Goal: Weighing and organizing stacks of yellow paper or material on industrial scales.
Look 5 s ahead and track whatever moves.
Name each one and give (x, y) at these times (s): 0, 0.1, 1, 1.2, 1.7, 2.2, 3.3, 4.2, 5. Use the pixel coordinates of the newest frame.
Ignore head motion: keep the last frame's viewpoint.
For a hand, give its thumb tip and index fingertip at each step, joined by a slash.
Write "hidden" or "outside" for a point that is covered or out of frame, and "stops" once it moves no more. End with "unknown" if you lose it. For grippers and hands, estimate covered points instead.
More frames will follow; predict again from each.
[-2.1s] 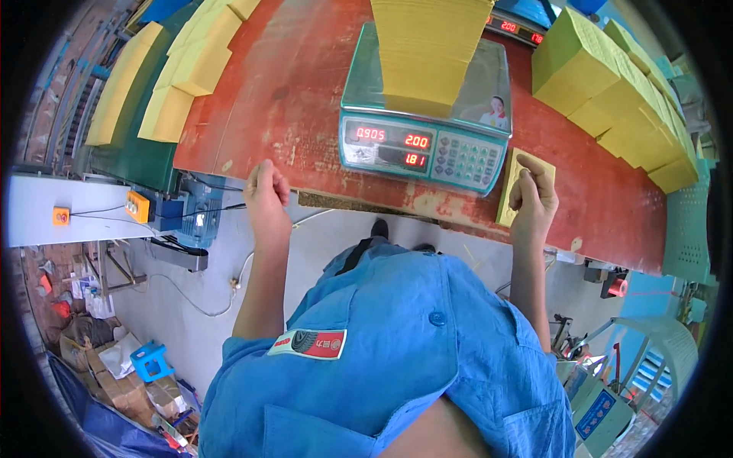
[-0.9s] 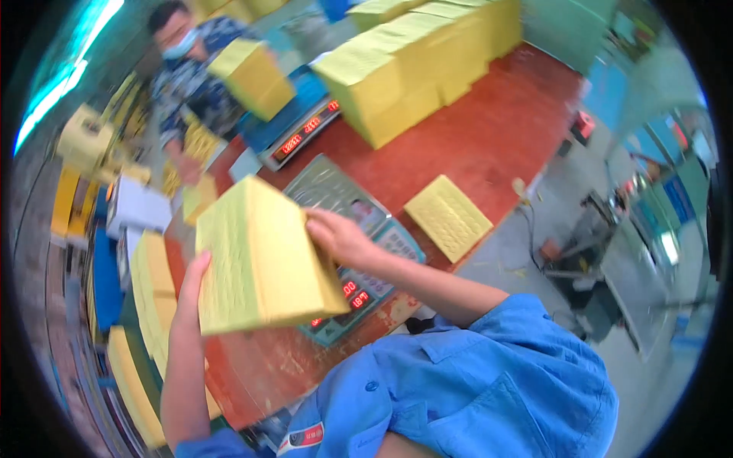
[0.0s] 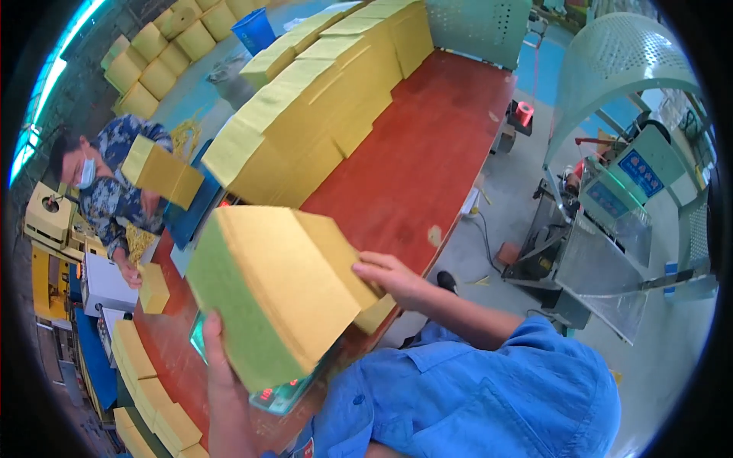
tall yellow paper stack: (281, 289) (337, 229) (451, 40) stops
yellow paper stack: (169, 409) (169, 409) (169, 409) (169, 409) (169, 409) (169, 409) (189, 408) (266, 436) (207, 305)
left hand: (210, 314)/(236, 292) (292, 232)/(308, 223) (444, 16)/(442, 32) (444, 11)/(440, 28) (506, 112)/(506, 117) outside/(326, 453) (171, 416)/(169, 421) outside/(244, 448) (195, 339)/(201, 314)
right hand: (356, 267)/(346, 267) (405, 200)/(394, 205) (463, 155)/(459, 144) (464, 154)/(460, 144) (470, 149)/(467, 144) (318, 308)/(306, 313) (253, 432)/(251, 436) outside/(284, 452) (196, 325)/(175, 318)

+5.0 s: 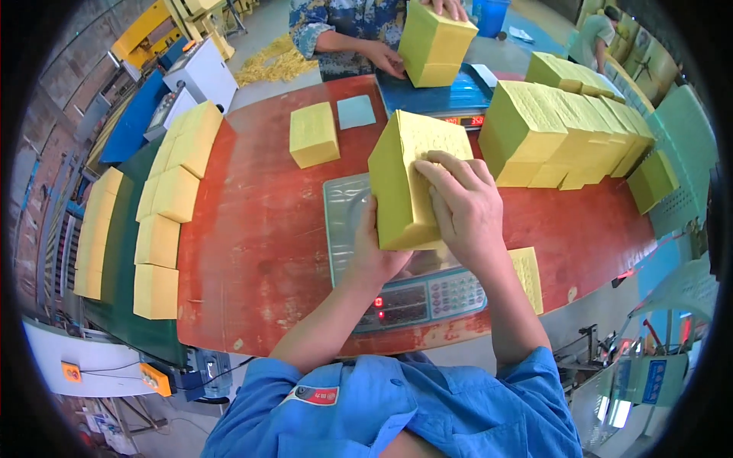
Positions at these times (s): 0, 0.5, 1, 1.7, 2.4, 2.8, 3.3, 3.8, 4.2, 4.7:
yellow paper stack: (417, 181) (410, 198) (413, 231) stops
yellow paper stack: (175, 194) (175, 194) (175, 194) (193, 190) (266, 303) (277, 333) (261, 352) (247, 349) (333, 193) (400, 161)
left hand: (374, 196)/(408, 183) (407, 272)/(403, 239) (251, 230)/(248, 221) (201, 181)/(187, 180) (268, 332)/(272, 289) (254, 358)/(239, 333) (249, 375)/(259, 357) (224, 365)/(243, 349) (257, 226)/(301, 199) (364, 150)/(367, 147)
right hand: (437, 193)/(427, 165) (416, 202)/(408, 185) (294, 273)/(275, 253) (287, 319)/(279, 313) (285, 302)/(273, 288) (285, 323)/(285, 299) (272, 353)/(277, 317) (273, 349)/(281, 319) (414, 205)/(405, 182) (448, 162)/(431, 161)

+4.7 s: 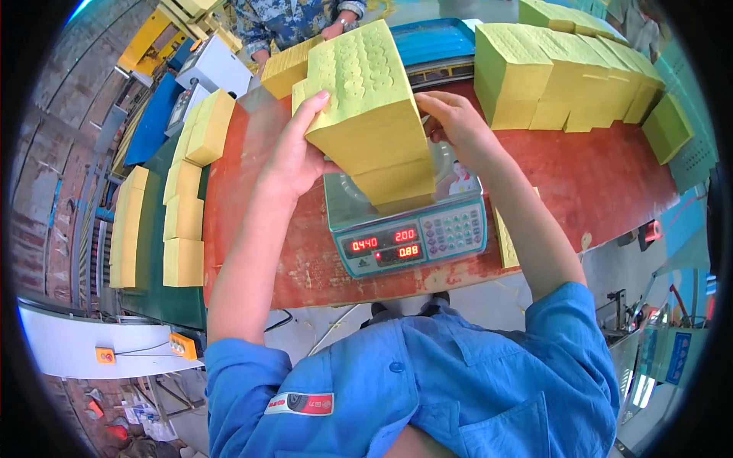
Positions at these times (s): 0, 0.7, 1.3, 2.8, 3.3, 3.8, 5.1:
thin sheaf of embossed yellow paper: (506, 235) (506, 235) (506, 235) (506, 235) (527, 221) (530, 266) (365, 57)
left hand: (322, 93)/(339, 96) (296, 127)/(325, 118) (279, 237)/(292, 225) (469, 312)/(469, 309) (516, 260)/(519, 247) (517, 302)/(518, 295) (328, 55)/(331, 77)
right hand: (418, 99)/(406, 102) (431, 103)/(424, 95) (494, 175)/(476, 164) (459, 336)/(451, 330) (541, 313)/(535, 308) (543, 293)/(533, 285) (403, 50)/(410, 39)

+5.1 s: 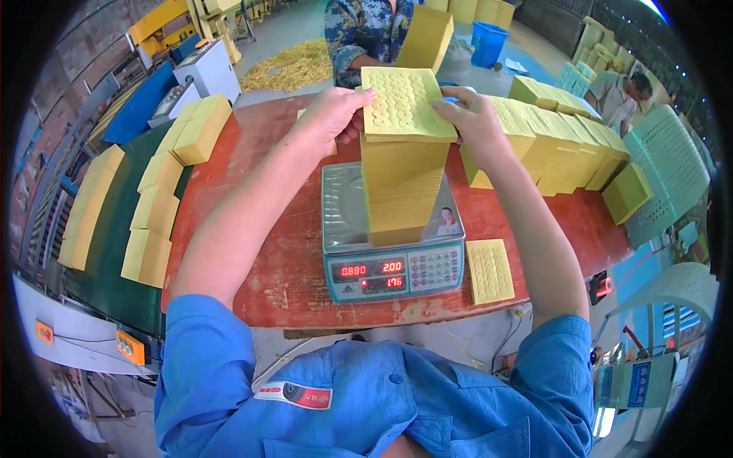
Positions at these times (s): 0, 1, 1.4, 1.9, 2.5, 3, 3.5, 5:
yellow paper stack: (405, 143) (405, 143) (405, 143) (405, 143) (405, 143) (405, 143) (400, 133) (367, 142)
thin sheaf of embossed yellow paper: (404, 103) (400, 108) (403, 106) (403, 106) (403, 106) (403, 106) (405, 107) (514, 275)
left hand: (372, 91)/(369, 111) (359, 101)/(365, 120) (292, 180)/(299, 209) (320, 336)/(333, 355) (333, 336)/(348, 346) (316, 187)/(307, 158) (356, 129)/(352, 101) (504, 330)/(512, 316)
right hand: (434, 106)/(437, 97) (438, 104)/(436, 96) (488, 162)/(478, 154) (480, 307)/(472, 305) (482, 319)/(475, 318) (499, 224)/(497, 189) (451, 157)/(452, 127) (528, 277)/(522, 262)

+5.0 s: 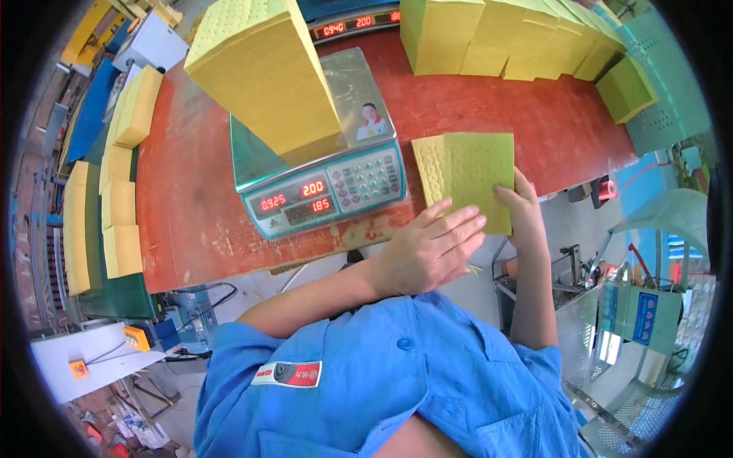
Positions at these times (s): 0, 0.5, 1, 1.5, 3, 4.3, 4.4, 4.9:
yellow paper stack: (294, 121) (294, 121) (294, 121) (294, 121) (351, 159) (606, 108) stops
yellow paper stack: (252, 55) (252, 55) (252, 55) (252, 55) (282, 101) (612, 78) (613, 78) (624, 80)
thin sheaf of embossed yellow paper: (478, 181) (443, 167) (445, 168) (449, 174) stops
left hand: (462, 259)/(471, 241) (379, 265)/(381, 259) (377, 263)/(379, 258) (186, 159)/(203, 143) (230, 69)/(268, 73) (618, 69)/(601, 74) (617, 66)/(600, 70) (634, 123)/(630, 112)
right hand: (497, 183)/(489, 162) (460, 167)/(453, 151) (467, 166)/(466, 143) (399, 113)/(395, 95) (377, 171)/(352, 174) (593, 162)/(600, 152) (592, 162)/(599, 153) (588, 165)/(592, 157)

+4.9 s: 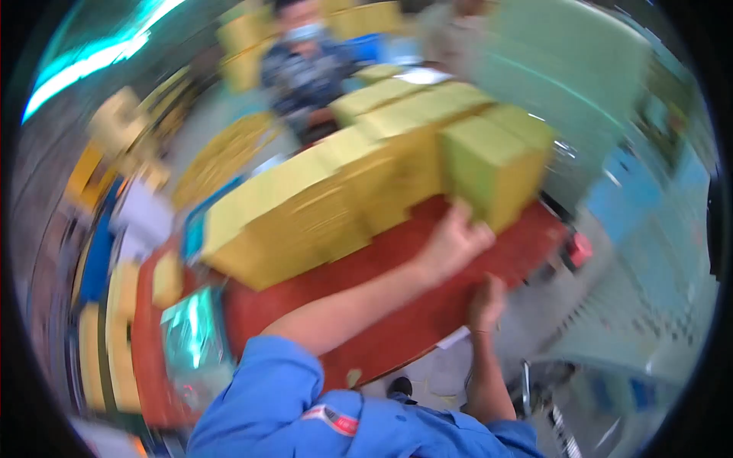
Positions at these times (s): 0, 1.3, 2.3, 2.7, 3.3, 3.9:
yellow paper stack: (122, 303) (122, 303) (133, 299) (139, 296) (153, 360) (170, 425)
left hand: (488, 230)/(487, 210) (171, 443)/(178, 438) (133, 290)/(131, 287) (131, 294)/(129, 290) (148, 351)/(143, 340) (168, 418)/(162, 406)
right hand: (484, 287)/(486, 277) (196, 420)/(191, 415) (189, 406)/(184, 395) (187, 405)/(182, 394) (181, 404)/(178, 395) (194, 440)/(192, 430)

